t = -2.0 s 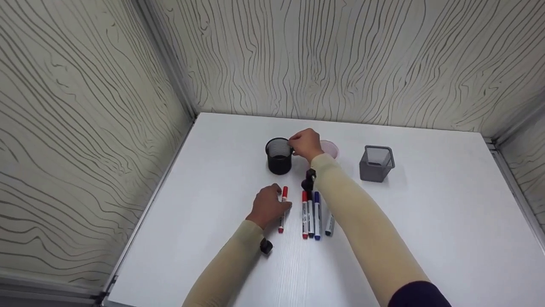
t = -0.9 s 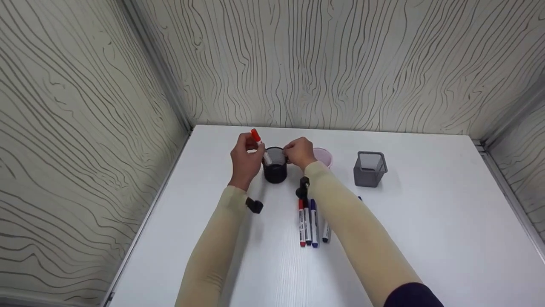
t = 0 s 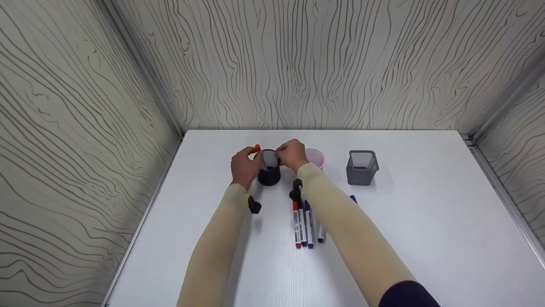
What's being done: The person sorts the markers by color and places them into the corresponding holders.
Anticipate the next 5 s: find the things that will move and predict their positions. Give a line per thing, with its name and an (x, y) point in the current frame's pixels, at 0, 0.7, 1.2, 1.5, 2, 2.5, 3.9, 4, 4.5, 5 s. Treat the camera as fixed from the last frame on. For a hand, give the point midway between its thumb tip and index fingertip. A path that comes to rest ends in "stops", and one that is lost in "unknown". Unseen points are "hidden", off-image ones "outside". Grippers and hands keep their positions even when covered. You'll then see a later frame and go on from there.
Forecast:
red-capped marker: (296, 225) (296, 225) (296, 225) (297, 226) (287, 224) (270, 178) (262, 157) (271, 161) stops
left hand: (267, 157) (276, 177) (300, 213) (301, 212) (300, 215) (273, 170) (267, 153) (266, 153) (265, 165) (277, 182)

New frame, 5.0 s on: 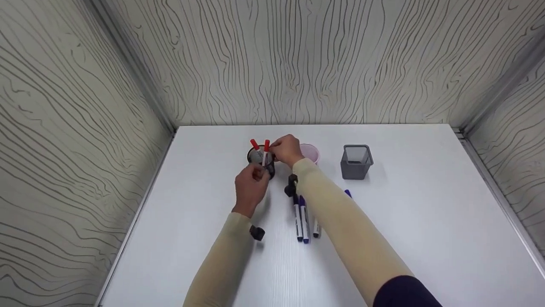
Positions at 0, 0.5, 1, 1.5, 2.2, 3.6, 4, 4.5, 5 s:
red-capped marker: hidden hidden hidden (332, 204) (332, 204) (332, 188) (320, 179) (295, 167) (270, 143)
left hand: (272, 179) (267, 177) (257, 164) stops
right hand: (277, 157) (277, 157) (277, 157) (314, 139) (339, 183) (335, 190) (322, 181) (299, 169) (276, 147)

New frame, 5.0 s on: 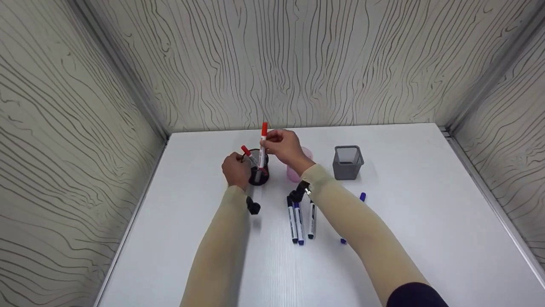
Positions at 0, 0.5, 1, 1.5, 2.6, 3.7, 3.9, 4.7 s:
red-capped marker: (263, 147) (261, 157) (258, 163) stops
black-capped marker: (292, 219) (292, 219) (292, 219) (292, 219) (292, 219) (291, 220) (288, 221) (285, 164)
left hand: (251, 168) (252, 167) (252, 167) (252, 167) (246, 174) (295, 211) (296, 212) (285, 161)
right hand: (269, 150) (266, 162) (267, 159) (303, 143) (315, 159) stops

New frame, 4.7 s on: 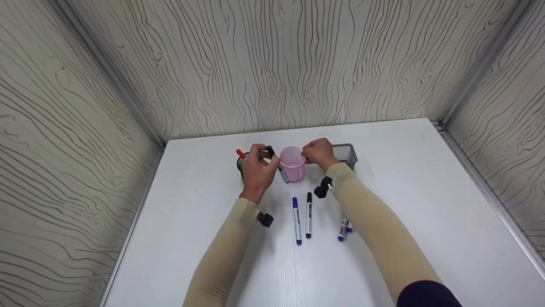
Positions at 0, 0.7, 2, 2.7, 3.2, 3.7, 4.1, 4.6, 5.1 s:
black-capped marker: (279, 165) (284, 152) (298, 159) stops
black-capped marker: (309, 215) (309, 215) (309, 215) (309, 215) (309, 215) (308, 214) (311, 211) (311, 144) (295, 141)
left hand: (279, 161) (285, 152) (288, 164) stops
right hand: (309, 159) (310, 159) (310, 160) (331, 179) (332, 209) (318, 215) (317, 213) (321, 149) (304, 144)

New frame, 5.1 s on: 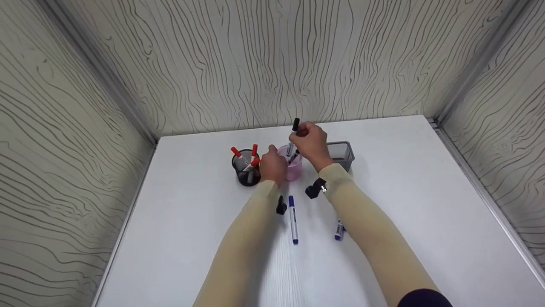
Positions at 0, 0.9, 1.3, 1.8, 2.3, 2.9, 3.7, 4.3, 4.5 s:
black-capped marker: (292, 139) (290, 151) (296, 159) stops
blue-capped marker: (293, 219) (293, 219) (293, 219) (293, 219) (293, 219) (293, 219) (292, 217) (302, 206) (312, 185)
left hand: (284, 162) (284, 163) (284, 162) (287, 163) (294, 194) (297, 212) (300, 213) (310, 202) (319, 181)
right hand: (301, 142) (300, 145) (312, 142) (345, 136) (355, 155) stops

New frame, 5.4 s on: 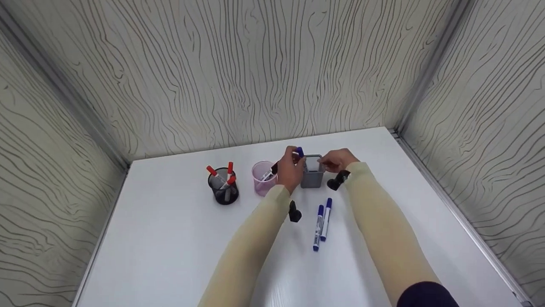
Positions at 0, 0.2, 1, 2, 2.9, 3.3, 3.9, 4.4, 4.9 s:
blue-capped marker: (318, 228) (318, 228) (318, 228) (314, 229) (313, 205) (296, 157) (304, 159) (305, 165) (305, 165)
left hand: (309, 161) (314, 165) (311, 196) (322, 223) (313, 198) (296, 158) (305, 155) (306, 167) (307, 171)

